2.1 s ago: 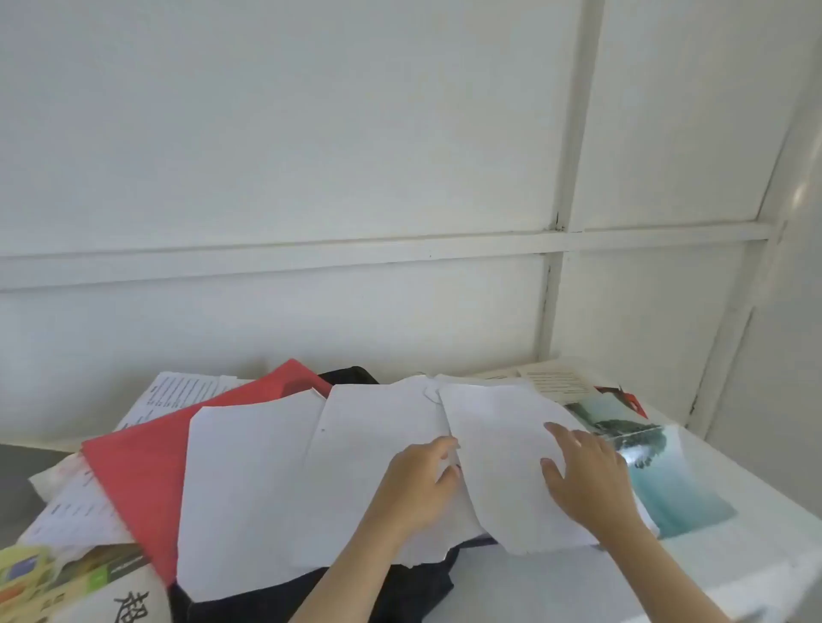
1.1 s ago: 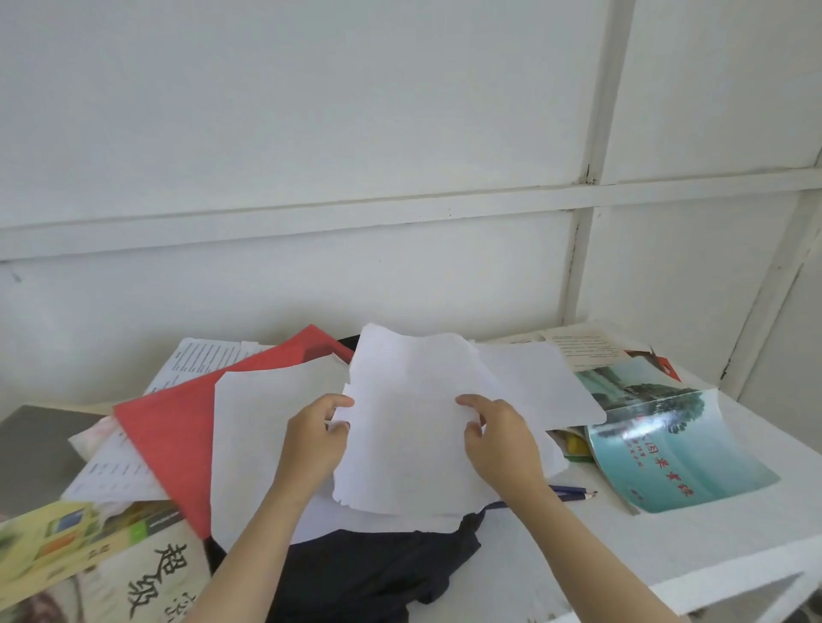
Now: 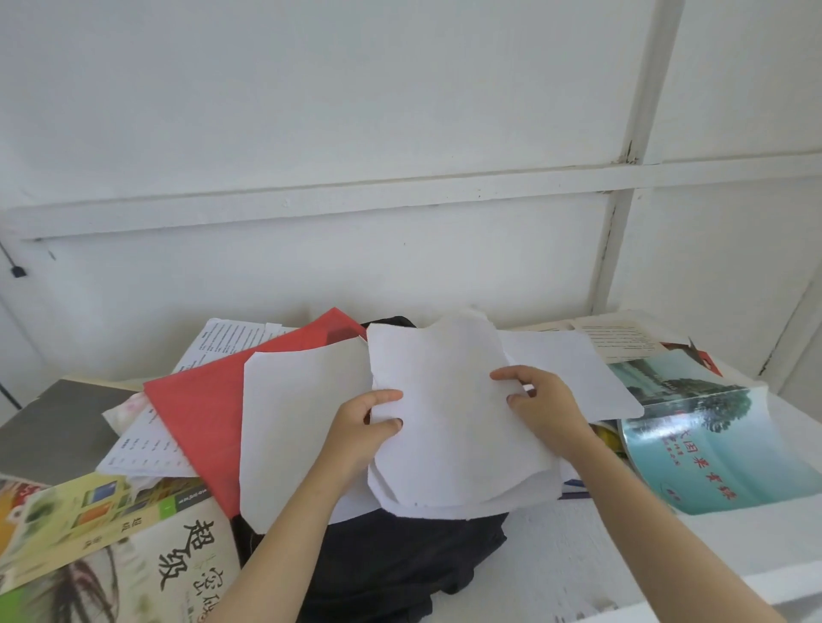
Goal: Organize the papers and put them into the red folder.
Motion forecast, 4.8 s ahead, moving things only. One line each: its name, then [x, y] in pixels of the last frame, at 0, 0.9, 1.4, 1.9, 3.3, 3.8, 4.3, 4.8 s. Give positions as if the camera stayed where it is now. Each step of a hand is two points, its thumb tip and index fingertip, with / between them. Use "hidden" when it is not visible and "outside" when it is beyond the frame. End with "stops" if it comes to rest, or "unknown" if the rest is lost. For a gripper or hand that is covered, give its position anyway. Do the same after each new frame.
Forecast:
stack of blank white papers: [452, 411] [498, 413] [452, 337] [370, 336] [330, 442] [329, 400] [359, 367] [426, 352]
left hand: [396, 418]/[404, 391] [446, 431]/[442, 400] [402, 379]/[395, 341] [315, 375]/[319, 342] [275, 432]/[267, 402] [269, 435]/[276, 406] [313, 394]/[325, 370] [374, 388]/[394, 360]
right hand: [519, 392]/[490, 373] [548, 397]/[523, 378] [517, 346]/[494, 321] [432, 296]/[396, 276] [388, 426]/[371, 406] [397, 416]/[367, 388] [414, 380]/[392, 352] [478, 381]/[453, 359]

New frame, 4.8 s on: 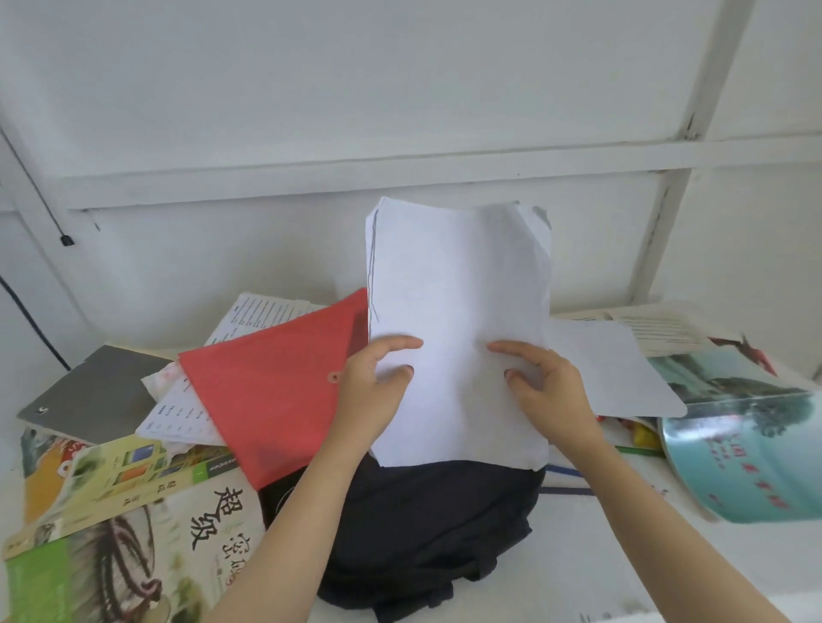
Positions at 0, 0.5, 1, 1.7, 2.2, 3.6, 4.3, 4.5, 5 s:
stack of blank white papers: [459, 335] [586, 352] [585, 373] [474, 296] [384, 333] [379, 415] [467, 366] [472, 370] [490, 407]
red string-tie folder: [289, 382] [289, 382] [289, 382] [289, 382] [289, 382] [289, 382] [289, 382] [302, 379] [306, 405]
left hand: [403, 370]/[425, 342] [538, 342]/[548, 321] [533, 354]/[539, 340] [393, 344]/[428, 307] [324, 378]/[346, 352] [311, 431]/[321, 383] [323, 444]/[305, 382] [328, 433]/[326, 377] [329, 476]/[344, 456]
right hand: [512, 368]/[486, 344] [621, 339]/[605, 340] [643, 364]/[618, 352] [535, 345]/[501, 316] [456, 367]/[428, 338] [433, 432]/[415, 399] [508, 395]/[501, 361] [512, 395]/[506, 359] [541, 415]/[524, 373]

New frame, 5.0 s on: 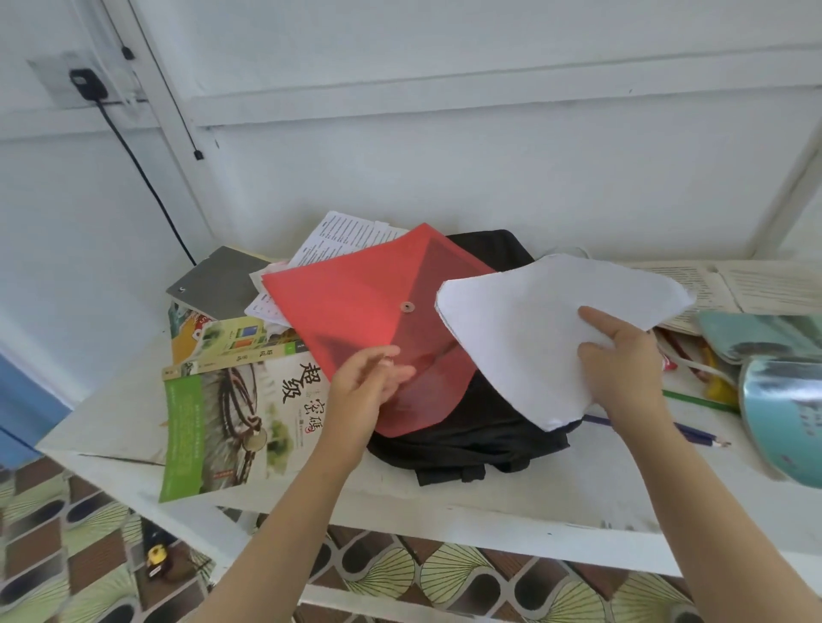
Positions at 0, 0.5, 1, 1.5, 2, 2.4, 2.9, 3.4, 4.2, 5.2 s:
stack of blank white papers: [546, 330] [612, 337] [674, 269] [598, 347] [588, 359] [590, 368] [583, 379] [552, 368] [491, 353] [452, 334]
red string-tie folder: [375, 308] [380, 310] [384, 308] [383, 306] [383, 302] [385, 302] [383, 308] [388, 304] [368, 294] [425, 302]
left hand: [388, 362]/[402, 348] [447, 390]/[434, 333] [468, 399]/[470, 362] [433, 367]/[419, 318] [417, 350]/[433, 327] [420, 344]/[427, 329] [415, 401]/[411, 297] [424, 392]/[422, 293] [424, 316]/[423, 291] [451, 321]/[450, 287]
right hand: [597, 342]/[588, 302] [657, 361]/[637, 307] [684, 326]/[680, 271] [642, 365]/[621, 316] [637, 373]/[614, 326] [638, 383]/[614, 338] [646, 379]/[612, 335] [606, 375]/[587, 336] [544, 368]/[540, 337] [488, 351]/[489, 323]

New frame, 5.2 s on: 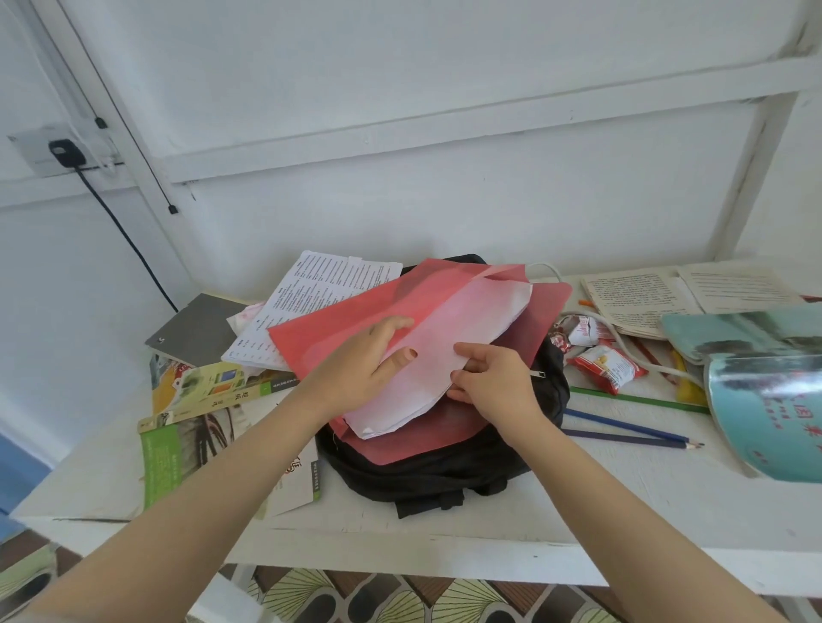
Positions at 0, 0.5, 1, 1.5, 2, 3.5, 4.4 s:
stack of blank white papers: [421, 360] [418, 342] hidden hidden hidden hidden hidden
red string-tie folder: [392, 331] [404, 318] [393, 332] [387, 336] [390, 340] [390, 340] [370, 365]
stack of printed papers: [312, 298] [312, 298] [312, 298] [305, 288] [296, 289] [352, 166] [479, 313]
left hand: [415, 347]/[414, 314] [420, 349]/[419, 314] [395, 357]/[416, 374] [257, 333]/[233, 324] [265, 329]/[274, 311] [245, 203]/[252, 156] [356, 321]/[368, 328]
right hand: [457, 374]/[457, 346] [433, 366]/[437, 336] [441, 347]/[447, 369] [350, 317]/[355, 287] [339, 354]/[351, 322] [448, 176]/[522, 141] [524, 333]/[525, 307]

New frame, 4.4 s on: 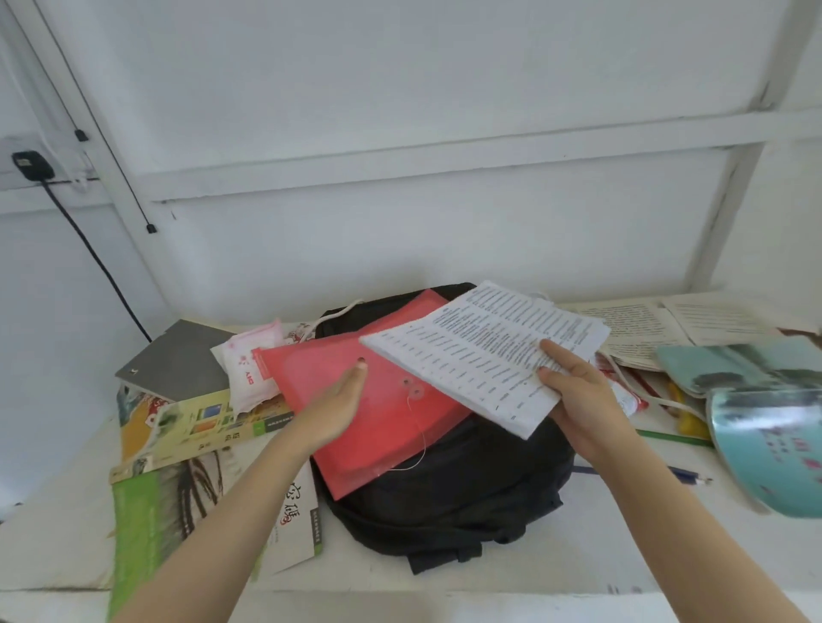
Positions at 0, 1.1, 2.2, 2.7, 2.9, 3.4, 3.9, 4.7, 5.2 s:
red string-tie folder: [372, 401] [395, 386] [393, 386] [390, 379] [390, 377] [396, 369] [398, 366] [410, 364] [405, 364]
stack of printed papers: [495, 349] [574, 430] [570, 461] [591, 508] [592, 501] [531, 437] [525, 419] [486, 396] [456, 389]
left hand: [364, 357]/[370, 362] [408, 458]/[408, 395] [405, 423]/[422, 417] [419, 472]/[413, 369] [421, 470]/[418, 364] [431, 379]/[434, 363] [425, 385]/[440, 367] [465, 398]/[461, 362] [422, 404]/[441, 356]
right hand: [536, 369]/[534, 341] [638, 437]/[628, 394] [642, 482]/[626, 435] [660, 493]/[621, 452] [655, 476]/[614, 438] [598, 441]/[578, 403] [594, 427]/[575, 391] [523, 394]/[528, 359] [487, 432]/[490, 377]

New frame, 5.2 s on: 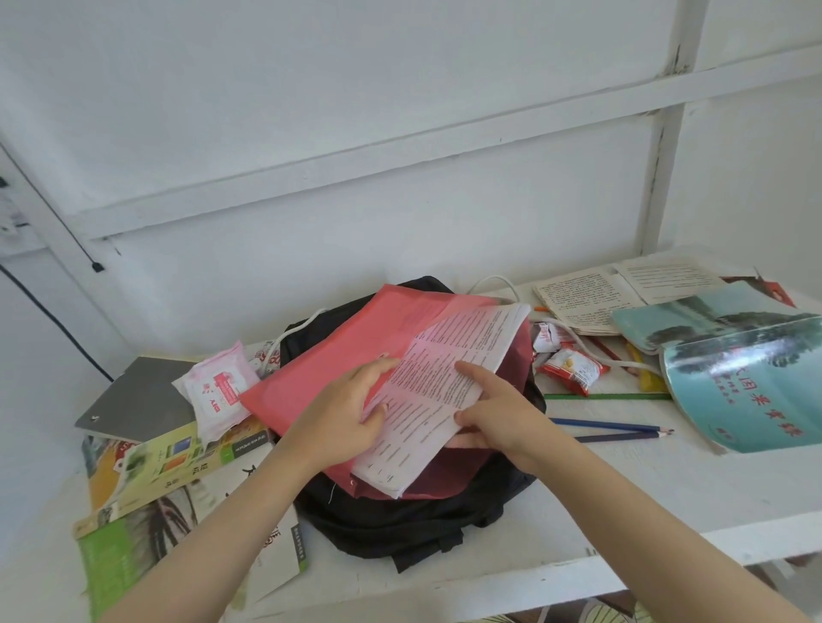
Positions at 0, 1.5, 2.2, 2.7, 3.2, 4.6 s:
red string-tie folder: [366, 366] [373, 374] [376, 388] [378, 381] stops
stack of printed papers: [424, 383] [401, 397] [366, 373] stops
left hand: [387, 403]/[400, 352] [382, 431]/[391, 436] [278, 390]/[335, 405] [366, 435]/[378, 408] [359, 447]/[377, 411] [380, 442]/[381, 377]
right hand: [454, 420]/[453, 365] [413, 443]/[413, 423] [425, 366]/[432, 357] [415, 380]/[403, 352] [392, 394]/[393, 391] [372, 381]/[374, 371]

